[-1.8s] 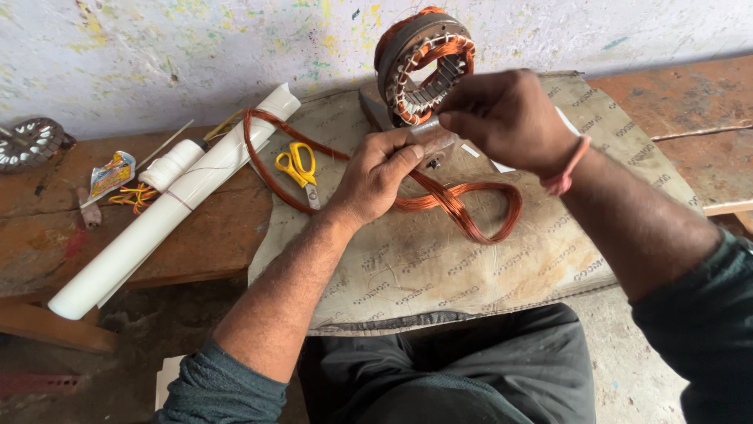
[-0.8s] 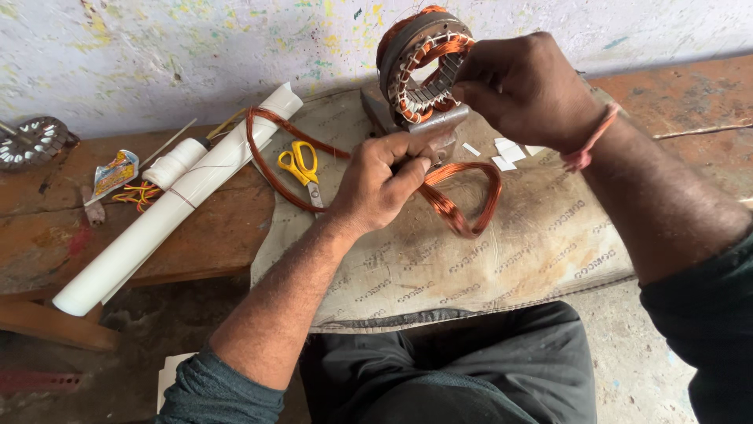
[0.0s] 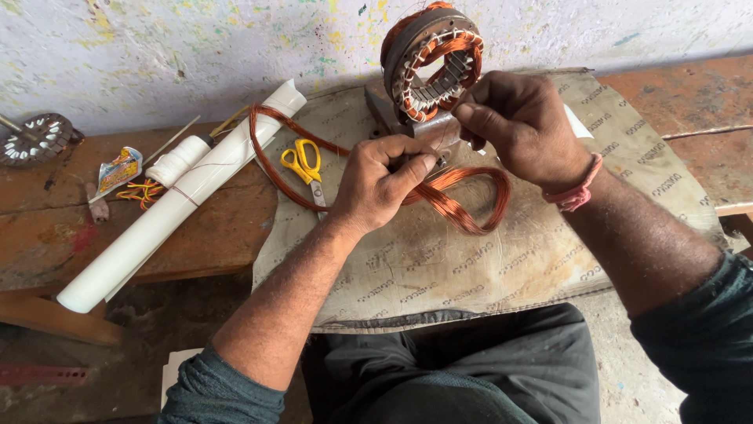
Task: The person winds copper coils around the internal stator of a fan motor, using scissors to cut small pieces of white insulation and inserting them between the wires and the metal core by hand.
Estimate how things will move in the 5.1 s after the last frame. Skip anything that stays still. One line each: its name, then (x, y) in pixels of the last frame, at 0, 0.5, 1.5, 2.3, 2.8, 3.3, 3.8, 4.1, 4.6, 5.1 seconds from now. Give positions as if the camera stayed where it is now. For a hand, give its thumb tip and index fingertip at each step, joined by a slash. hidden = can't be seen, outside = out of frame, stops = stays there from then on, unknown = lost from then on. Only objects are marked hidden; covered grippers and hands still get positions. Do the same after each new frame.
copper wire coil: (453, 198) (449, 200) (457, 224) (452, 225) (451, 227) (452, 230) (439, 250) (454, 234) (460, 228) (462, 223)
left hand: (430, 161)/(434, 155) (427, 157)/(433, 152) (419, 161)/(424, 172) (420, 163)/(421, 175) (413, 166)/(418, 178) (398, 137)/(401, 183) (399, 139)/(398, 184) (394, 130)/(403, 173) (415, 151)/(416, 160) (388, 123)/(432, 175)
right hand: (463, 111)/(462, 120) (460, 124)/(459, 131) (451, 169)/(454, 174) (438, 144)/(442, 150) (429, 130)/(432, 127) (471, 189)/(466, 182) (462, 118)/(459, 108) (470, 190)/(463, 181) (449, 191)/(434, 179) (471, 178)/(456, 166)

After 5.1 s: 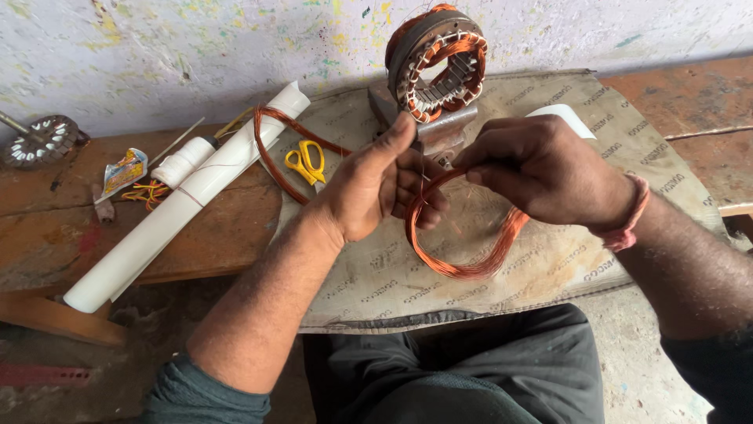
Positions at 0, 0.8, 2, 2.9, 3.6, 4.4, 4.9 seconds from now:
copper wire coil: (465, 224) (455, 230) (469, 158) (471, 205) (496, 185) (453, 185) (448, 185)
left hand: (392, 125)/(435, 176) (434, 162)/(445, 191) (413, 149)/(427, 156) (454, 107)/(459, 137) (453, 83)/(476, 114) (407, 119)/(398, 101) (408, 86)/(423, 76)
right hand: (474, 179)/(459, 167) (467, 187)/(453, 147) (531, 113)/(545, 105) (471, 164)/(474, 81) (502, 105)/(496, 104) (458, 96)/(462, 91) (456, 98)/(459, 94)

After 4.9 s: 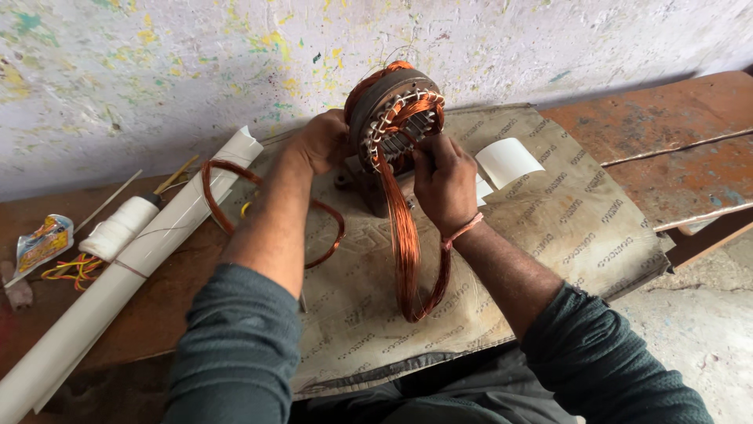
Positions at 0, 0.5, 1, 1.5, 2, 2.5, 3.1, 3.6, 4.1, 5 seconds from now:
copper wire coil: (418, 236) (420, 232) (421, 228) (422, 225) (424, 217) (417, 221) stops
left hand: (367, 135)/(380, 124) (386, 140)/(396, 119) (380, 119)/(394, 118) (385, 132)/(396, 119) (385, 121)/(387, 79) (386, 131)/(392, 118) (389, 135)/(393, 118) (389, 137)/(394, 119) (388, 135)/(393, 116) (393, 133)/(399, 116)
right hand: (419, 152)/(422, 149) (415, 153)/(417, 145) (413, 154)/(414, 143) (421, 159)/(414, 146) (417, 161)/(416, 146) (424, 163)/(420, 148) (413, 160)/(409, 127) (432, 159)/(406, 135) (430, 172)/(419, 142) (418, 161)/(401, 126)

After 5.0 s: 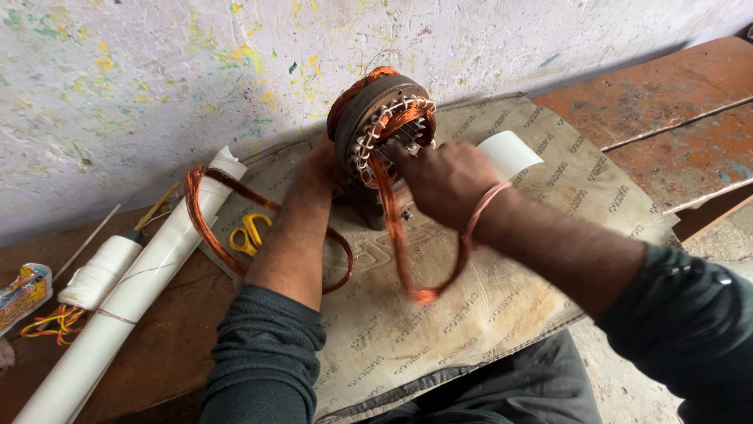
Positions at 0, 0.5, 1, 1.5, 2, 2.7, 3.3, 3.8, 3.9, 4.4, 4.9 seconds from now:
copper wire coil: (414, 230) (427, 233) (421, 234) (430, 242) (510, 319) stops
yellow-handled scissors: (248, 236) (248, 236) (248, 236) (248, 236) (248, 236) (278, 260) (236, 212) (313, 232) (373, 250) (438, 274) (442, 268)
small white insulation piece: hidden hidden hidden (489, 194) (479, 191) (487, 191) (503, 187) (512, 187) (514, 194) hidden hidden
left hand: (385, 138)/(389, 119) (383, 143)/(390, 124) (384, 145)/(391, 127) (354, 137)/(368, 120) (237, 218)/(232, 208) (294, 254)/(253, 222) (245, 221)/(217, 208) (328, 272)/(341, 270) (388, 291)/(395, 282) (429, 289)/(432, 278) (451, 317)/(429, 285)
right hand: (416, 169)/(393, 132) (446, 171)/(407, 149) (437, 175)/(403, 148) (496, 141)/(483, 131) (461, 197)/(483, 183) (480, 201)/(491, 192) (502, 183)/(505, 167) (509, 186)/(519, 179) (509, 197)/(512, 193) (534, 268)/(516, 253) (478, 315)/(454, 293)

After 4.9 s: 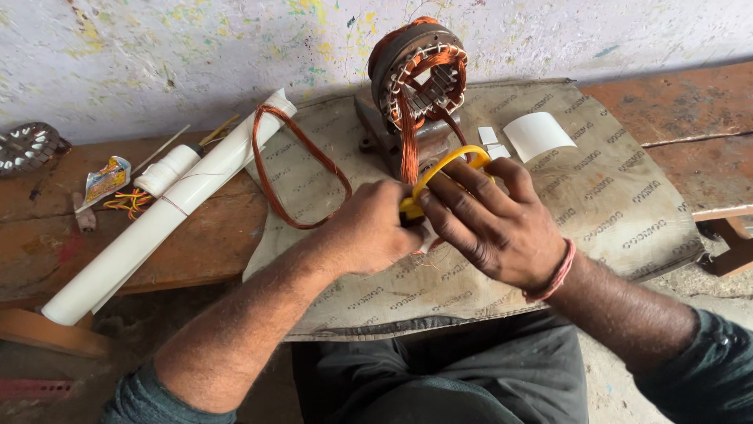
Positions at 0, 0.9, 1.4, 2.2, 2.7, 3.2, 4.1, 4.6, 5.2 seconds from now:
yellow-handled scissors: (426, 188) (467, 184) (465, 166) (471, 164) (474, 154) (475, 149) (495, 162) (470, 156) (470, 156)
small white insulation piece: hidden (406, 79) (446, 79) (454, 91) (466, 108) (469, 116) (435, 139) (428, 179) (432, 133)
left hand: (428, 235)/(416, 209) (398, 87)/(394, 86) (435, 87)/(438, 89) (444, 93)/(445, 98) (456, 110)/(459, 113) (462, 117)/(464, 124) (433, 139)/(431, 139) (429, 187)/(420, 188) (407, 197)/(415, 188)
right hand: (444, 220)/(423, 191) (498, 254)/(463, 194) (481, 232)/(466, 166) (484, 233)/(469, 168) (487, 228)/(470, 156) (490, 219)/(476, 147) (492, 153)/(493, 144) (443, 186)/(434, 171) (437, 196)/(435, 181)

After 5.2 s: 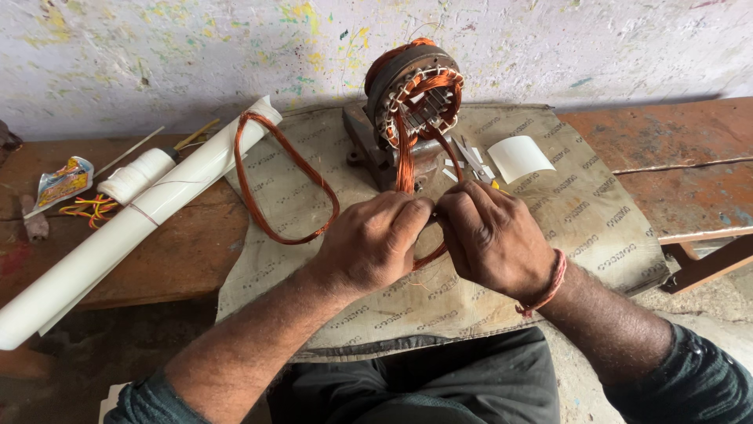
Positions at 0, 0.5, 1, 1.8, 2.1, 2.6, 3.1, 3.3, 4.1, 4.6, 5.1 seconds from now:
copper wire coil: (421, 174) (421, 174) (421, 174) (421, 174) (421, 174) (421, 174) (421, 174) (421, 174) (421, 174) (421, 204) (470, 201)
small white insulation piece: (437, 154) (441, 118) (428, 122) hidden hidden hidden hidden hidden hidden hidden hidden
left hand: (410, 220)/(420, 212) (344, 119)/(337, 115) (356, 145)/(351, 147) (354, 150)/(349, 151) (355, 150)/(350, 153) (331, 164)/(327, 150) (401, 168)/(402, 156) (403, 171)/(402, 159) (280, 120)/(288, 118) (335, 48)/(361, 53) (383, 104)/(389, 80)
right hand: (442, 221)/(442, 207) (460, 106)/(450, 115) (445, 145)/(434, 136) (435, 141)/(424, 134) (439, 135)/(423, 120) (431, 124)/(432, 112) (433, 124)/(429, 114) (436, 122)/(429, 117) (443, 140)/(448, 141) (400, 148)/(412, 112) (437, 112)/(423, 91)

